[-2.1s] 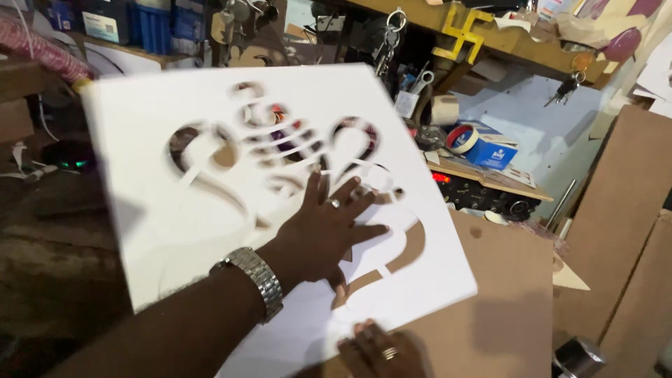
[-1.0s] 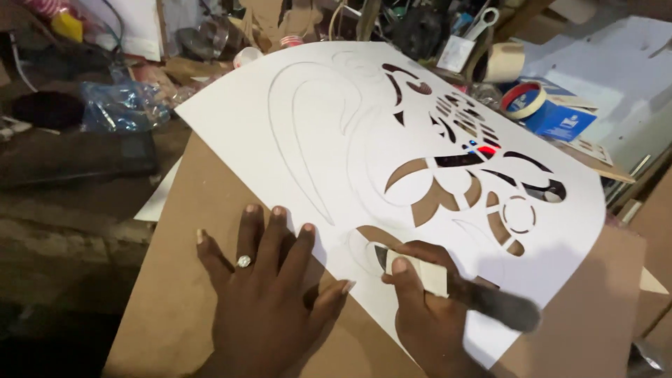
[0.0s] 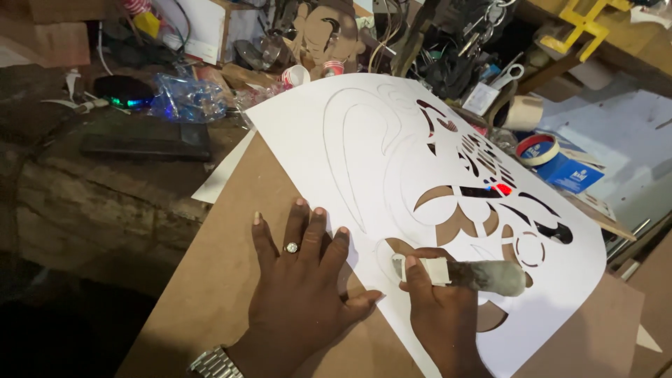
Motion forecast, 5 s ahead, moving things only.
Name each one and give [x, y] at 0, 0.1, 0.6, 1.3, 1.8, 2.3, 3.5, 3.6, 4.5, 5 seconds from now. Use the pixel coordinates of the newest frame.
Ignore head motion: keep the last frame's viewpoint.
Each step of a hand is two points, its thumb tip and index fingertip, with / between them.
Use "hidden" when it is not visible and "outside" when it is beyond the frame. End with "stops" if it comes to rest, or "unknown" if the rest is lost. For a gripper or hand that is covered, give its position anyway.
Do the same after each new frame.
white paper stencil sheet: [430, 197] [433, 197] [422, 204] [418, 205] [419, 204] [415, 206] [410, 207] stops
metal cutting knife with taped grip: [457, 273] [457, 272] [445, 257] [443, 264] [445, 267] [457, 258] [430, 243] [429, 243] [423, 252] [432, 258]
left hand: [376, 297]/[337, 230] [376, 298]/[337, 230] [372, 305]/[334, 231] [370, 308]/[332, 233] [368, 307]/[331, 231] [369, 311]/[332, 234] [367, 309]/[332, 236] stops
right hand: [410, 263]/[409, 264] [410, 262]/[409, 263] [402, 257]/[402, 262] [405, 275]/[405, 271] [408, 281]/[410, 279] [403, 269]/[402, 266] [384, 246]/[386, 254] [387, 255]/[390, 252] [389, 269]/[391, 263] [407, 281]/[419, 283]

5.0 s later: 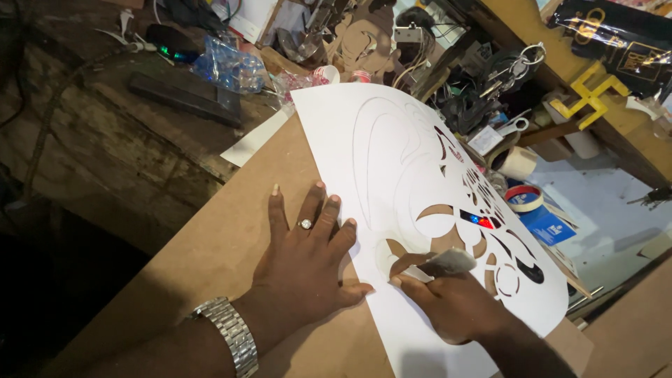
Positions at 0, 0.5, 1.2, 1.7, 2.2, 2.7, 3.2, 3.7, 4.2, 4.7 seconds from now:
white paper stencil sheet: [428, 212] [432, 209] [435, 207] [443, 203] [435, 225] [429, 220] [428, 222] [421, 222] stops
metal cutting knife with taped grip: [428, 267] [432, 274] [450, 279] [474, 328] [471, 318] [468, 307] [460, 278] [452, 263] [452, 274] [454, 284]
left hand: [367, 293]/[350, 220] [369, 291]/[353, 219] [369, 289]/[357, 221] [370, 291]/[373, 244] [352, 259]/[357, 205] [384, 310]/[394, 252] [383, 314]/[393, 254] [377, 316]/[391, 251] stops
right hand: [403, 282]/[410, 288] [406, 285]/[405, 281] [405, 276]/[402, 272] [454, 310]/[455, 302] [395, 346]/[389, 333] [436, 292]/[431, 277] [420, 265]/[423, 270] [415, 262]/[421, 305] [414, 270]/[412, 303] [413, 278]/[409, 303]

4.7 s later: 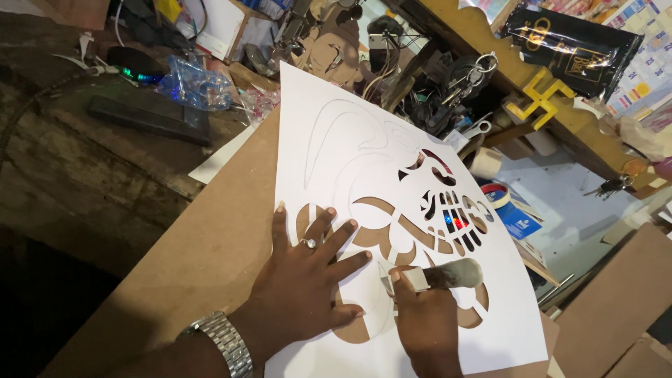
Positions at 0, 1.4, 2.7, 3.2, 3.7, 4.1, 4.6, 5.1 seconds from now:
metal cutting knife with taped grip: [430, 277] [429, 316] [428, 263] [420, 248] [424, 252] [429, 262] [434, 276] [437, 290]
right hand: [392, 275]/[391, 300] [391, 299]/[389, 304] [391, 270]/[392, 262] [388, 258]/[393, 273] [392, 261]/[396, 278] [396, 268]/[408, 289] [397, 285]/[398, 291] [400, 298]/[395, 299]

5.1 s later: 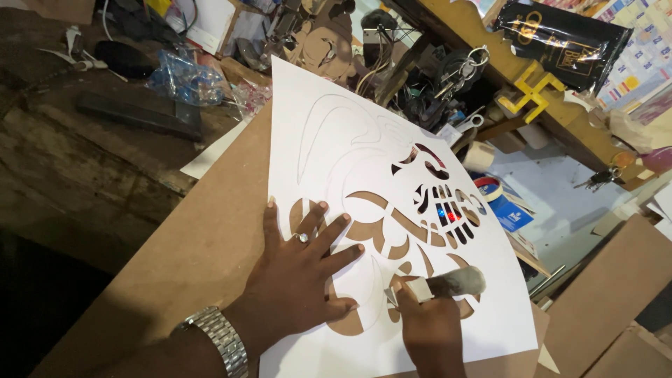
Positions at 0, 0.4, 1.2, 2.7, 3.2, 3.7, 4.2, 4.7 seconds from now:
metal cutting knife with taped grip: [434, 287] [433, 301] [431, 326] [441, 343] [438, 334] [433, 323] [424, 320] [438, 324]
curved white paper sliver: hidden hidden hidden [378, 292] [378, 292] [363, 288] hidden hidden
left hand: [352, 309]/[359, 247] [349, 308]/[358, 247] [349, 307]/[358, 246] [350, 307]/[358, 245] [351, 305]/[357, 246] [349, 305]/[356, 245] [353, 305]/[376, 268] [364, 316]/[370, 315]
right hand: [397, 295]/[392, 297] [395, 303]/[394, 296] [391, 312]/[394, 314] [403, 308]/[403, 305] [413, 300]/[410, 302] [406, 296]/[392, 286] [409, 306]/[400, 280] [431, 313]/[417, 280]

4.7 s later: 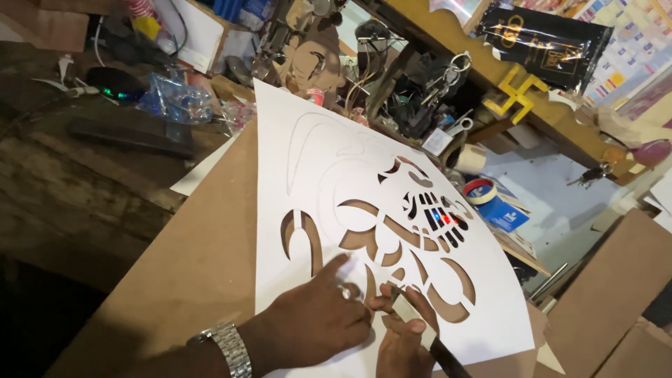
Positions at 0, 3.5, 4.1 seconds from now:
white paper stencil sheet: [378, 224] [372, 251] [358, 253]
metal cutting knife with taped grip: [430, 338] hidden [425, 374]
left hand: [352, 334]/[359, 332] [358, 365]/[363, 337] [348, 376]/[359, 350]

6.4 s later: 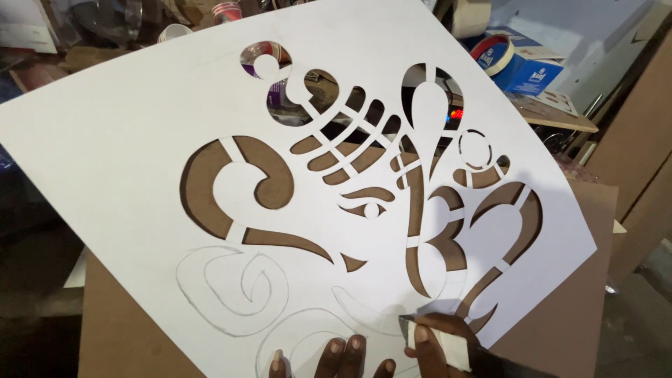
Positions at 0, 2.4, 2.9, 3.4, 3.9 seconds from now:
white paper stencil sheet: hidden [355, 227] [369, 197] [354, 177] [349, 175]
metal cutting knife with taped grip: [467, 355] hidden [413, 273] [399, 225] [381, 204]

